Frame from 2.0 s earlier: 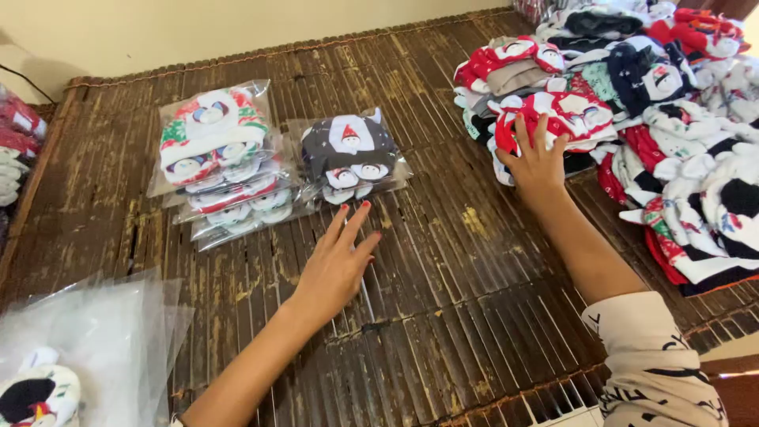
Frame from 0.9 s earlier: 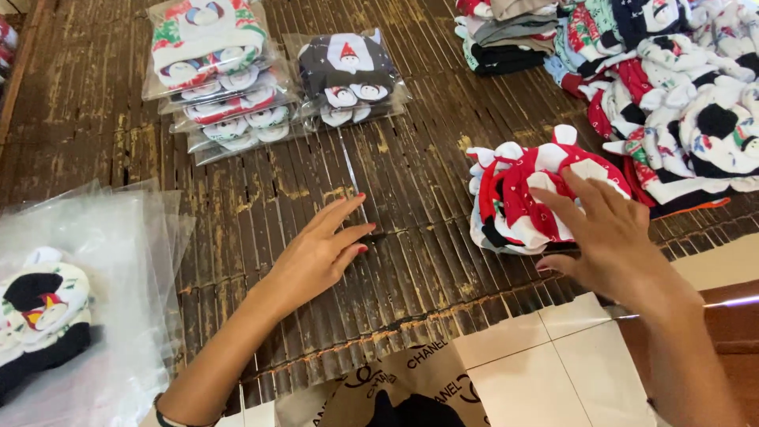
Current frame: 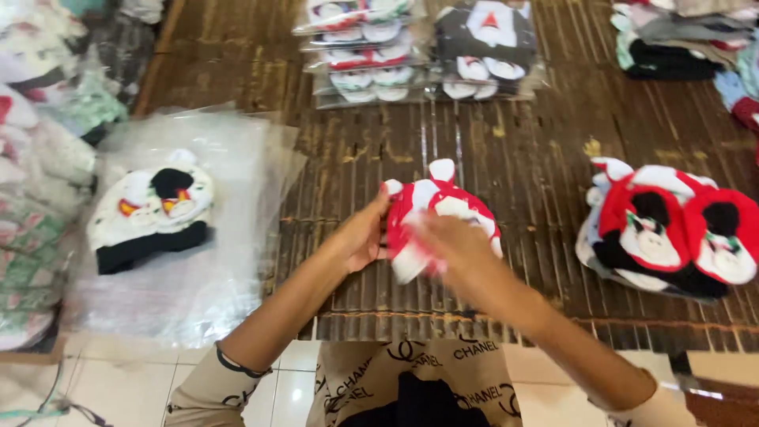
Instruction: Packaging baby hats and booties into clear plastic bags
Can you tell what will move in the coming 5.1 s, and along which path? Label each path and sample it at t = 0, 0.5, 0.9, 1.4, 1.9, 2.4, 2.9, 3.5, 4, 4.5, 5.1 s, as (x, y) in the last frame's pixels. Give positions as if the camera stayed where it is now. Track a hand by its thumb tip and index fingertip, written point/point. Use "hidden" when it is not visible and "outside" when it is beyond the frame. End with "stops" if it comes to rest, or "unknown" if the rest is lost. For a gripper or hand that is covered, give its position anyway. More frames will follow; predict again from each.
red baby hat with white brim: (446, 213) (426, 203) (401, 196) (405, 203) (404, 201) (402, 205) (410, 196) (410, 201) (408, 199) (405, 198) (413, 196)
red bootie with blue-eared face: (417, 243) (398, 245) (374, 228) (359, 215) (364, 215) (435, 205) (393, 227) (387, 239) (377, 241) (384, 240) (384, 240)
red bootie with blue-eared face: (474, 225) (443, 219) (419, 204) (469, 164) (473, 195) (473, 195) (473, 195) (473, 195) (473, 195) (479, 192) (496, 190)
left hand: (381, 184)/(407, 204) (400, 230)/(393, 189) (363, 204)/(345, 151) (359, 202)/(367, 187) (370, 193)/(377, 173) (387, 239)/(384, 235) (386, 203)/(386, 200) (378, 248)/(383, 237) (382, 239)/(381, 235) (388, 246)/(384, 242) (415, 214)/(416, 211)
right hand: (433, 260)/(410, 223) (448, 210)/(454, 196) (448, 202)/(442, 185) (500, 194)/(489, 179) (401, 262)/(379, 235) (485, 199)/(474, 195) (413, 245)/(399, 236) (436, 255)/(423, 240) (394, 265)/(392, 251) (480, 237)/(466, 221) (518, 199)/(515, 195)

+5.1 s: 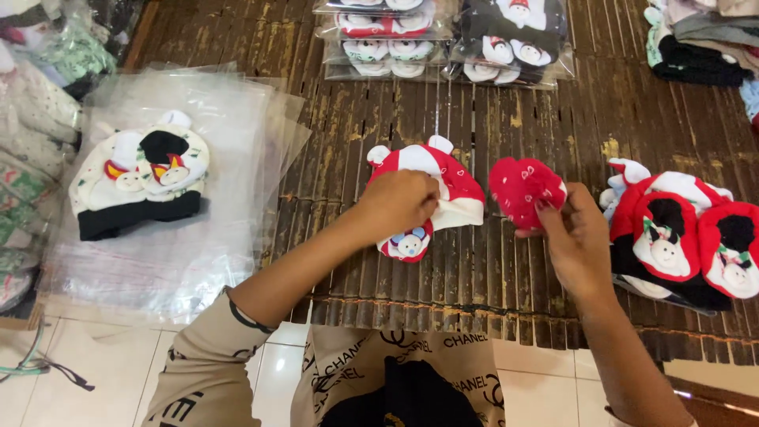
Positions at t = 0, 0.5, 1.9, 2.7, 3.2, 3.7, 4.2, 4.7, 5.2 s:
red bootie with blue-eared face: (407, 243) (407, 243) (407, 243) (407, 243) (407, 243) (407, 243) (387, 229) (386, 231) (397, 230)
red bootie with blue-eared face: (527, 191) (435, 224) (455, 228) stops
left hand: (428, 205)/(428, 201) (421, 196)/(423, 196) (416, 226)/(425, 212) (423, 229)/(437, 194) (433, 207)/(457, 184) (414, 202)/(434, 193) (373, 222)/(388, 206) (292, 173)/(278, 157) (254, 167)/(253, 169)
right hand: (542, 199)/(538, 194) (435, 243)/(414, 230) (449, 252)/(439, 219) (458, 229)/(459, 223) (465, 247)/(465, 243) (487, 226)/(475, 218) (397, 238)/(397, 227) (401, 246)/(397, 237) (367, 229)/(363, 226)

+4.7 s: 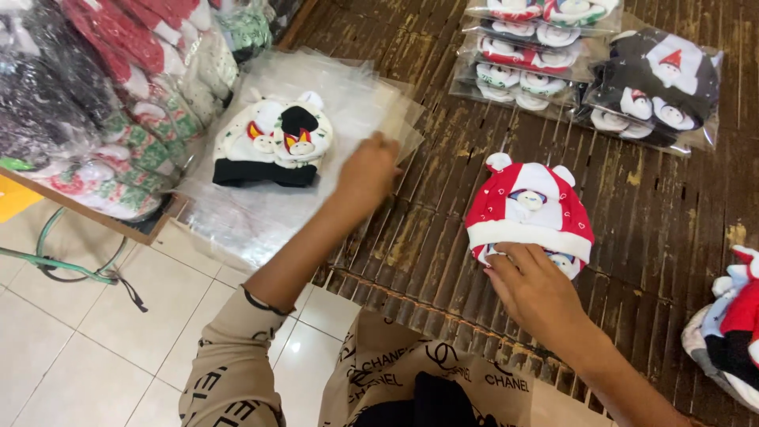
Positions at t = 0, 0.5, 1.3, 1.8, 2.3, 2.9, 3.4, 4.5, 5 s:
red baby hat with white brim: (529, 211) (529, 211) (529, 211) (529, 211) (529, 210) (578, 268) (581, 272) (588, 294) (584, 293)
red bootie with blue-eared face: (496, 254) (499, 255) (503, 256) (503, 256) (504, 254) (587, 334) hidden hidden hidden
red bootie with blue-eared face: (562, 263) (562, 263) (562, 263) (562, 263) (556, 268) (642, 314) hidden hidden hidden
clear plastic bag: (338, 166) (339, 169) (407, 151) (497, 180) (513, 176) (552, 187) (547, 189) (528, 204) (528, 191)
left hand: (397, 173)/(390, 155) (367, 160)/(365, 161) (371, 155)/(366, 138) (485, 219)/(480, 224) (504, 164)/(499, 168) (576, 262)/(572, 254) (564, 261)/(573, 249) (534, 266)/(536, 262) (556, 252)/(583, 245)
right hand: (493, 271)/(492, 261) (472, 246)/(468, 242) (455, 143)/(449, 143) (574, 169)/(567, 189) (551, 228)/(571, 222) (629, 269)/(646, 257) (547, 325)/(576, 279) (614, 362)/(623, 307) (611, 352)/(594, 306)

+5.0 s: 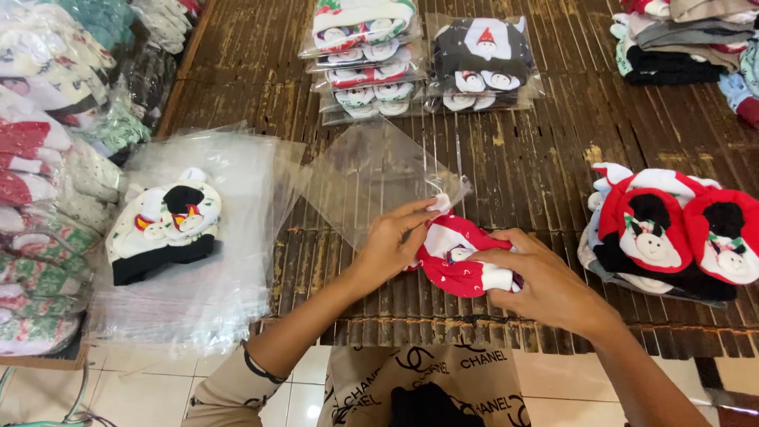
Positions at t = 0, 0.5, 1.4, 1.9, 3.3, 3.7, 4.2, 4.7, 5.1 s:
red baby hat with white brim: (463, 254) (456, 230) (436, 219) (442, 228) (420, 206) (433, 236) (431, 219) (410, 214) (406, 217)
red bootie with blue-eared face: hidden hidden (455, 268) (429, 283) hidden hidden hidden hidden hidden
red bootie with blue-eared face: hidden hidden (481, 243) (474, 275) (453, 244) (464, 279) (474, 253) (453, 239) hidden
clear plastic bag: (379, 187) (386, 187) (385, 188) (425, 185) (395, 181) (405, 200) (397, 200) (378, 199) (376, 199)
left hand: (423, 228)/(440, 215) (429, 223)/(445, 202) (442, 242)/(457, 214) (425, 262)/(457, 249) (423, 257)/(442, 216) (432, 284)/(453, 242) (445, 252)/(456, 214) (438, 248)/(456, 226) (427, 239)/(449, 223)
right hand: (492, 296)/(472, 262) (466, 268)/(453, 229) (454, 256)/(485, 217) (473, 230)/(477, 212) (468, 248)/(458, 194) (488, 276)/(484, 227) (479, 262)/(494, 228) (476, 223)/(477, 219) (433, 277)/(439, 251)

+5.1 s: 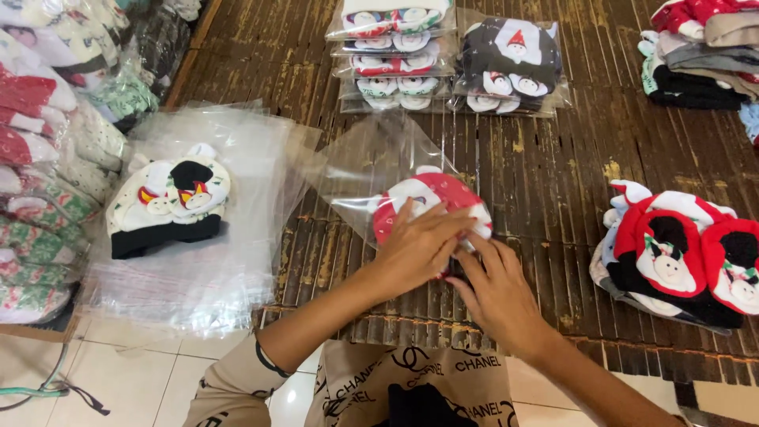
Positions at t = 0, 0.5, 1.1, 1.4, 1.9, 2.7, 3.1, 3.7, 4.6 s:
red baby hat with white brim: (429, 213) (450, 228) (422, 208) (423, 209) (426, 174) (429, 202) (420, 177) (412, 170) (419, 172)
clear plastic bag: (397, 192) (425, 204) (413, 191) (416, 189) (429, 176) (434, 200) (427, 191) (426, 199) (429, 206)
left hand: (448, 237)/(472, 223) (468, 276)/(486, 256) (500, 205)/(509, 180) (494, 214)/(495, 203) (503, 227)/(512, 220) (449, 263)/(466, 229) (448, 261)/(467, 224) (366, 247)/(372, 224) (378, 235)/(376, 235)
right hand: (449, 277)/(458, 251) (447, 311)/(459, 278) (436, 281)/(435, 245) (440, 275)/(434, 243) (437, 245)/(433, 213) (423, 265)/(429, 223) (411, 229)/(414, 192) (515, 292)/(511, 290) (493, 211)/(494, 221)

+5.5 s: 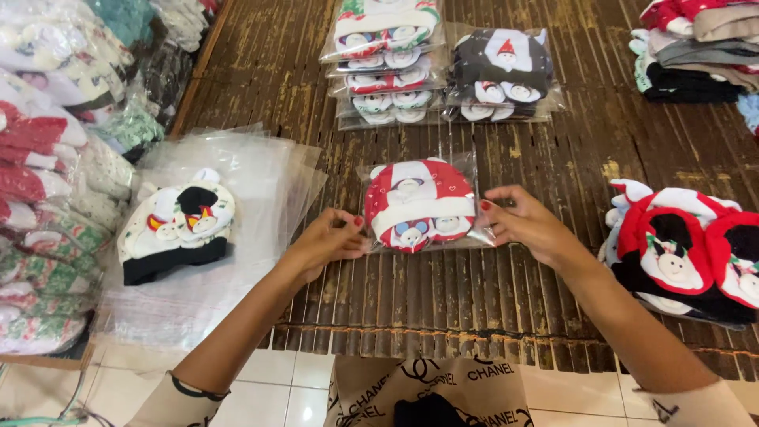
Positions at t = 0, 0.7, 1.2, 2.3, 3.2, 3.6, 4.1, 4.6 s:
red baby hat with white brim: (420, 198) (534, 8) (502, 33) (496, 40) stops
red bootie with blue-eared face: (410, 235) (514, 63) (492, 66) (486, 71) stops
red bootie with blue-eared face: (451, 227) (553, 64) (525, 66) stops
clear plastic bag: (423, 204) (533, 20) (502, 40) (498, 49) stops
red baby hat with black brim: (685, 235) (685, 235) (685, 235) (684, 224) (451, 219) (420, 213) (435, 219) (430, 213)
red and black snowman bootie: (670, 248) hidden hidden (678, 204) (424, 266) (402, 248) (419, 241) (420, 227)
red and black snowman bootie: (736, 257) (736, 257) (736, 257) (738, 218) (480, 245) (451, 226) (515, 222) (512, 220)
left hand: (362, 217)/(356, 220) (484, 48)/(488, 19) (483, 92)/(482, 49) (504, 295)/(522, 280) (419, 257)/(414, 205) (384, 232)/(360, 188) (401, 235)/(374, 194) (387, 227)/(390, 217)
right hand: (483, 202)/(489, 192) (581, 45)/(597, 2) (541, 49)/(565, 20) (745, 247)/(750, 217) (480, 237)/(497, 239) (454, 225)/(474, 214) (529, 217)/(542, 189) (442, 247)/(434, 229)

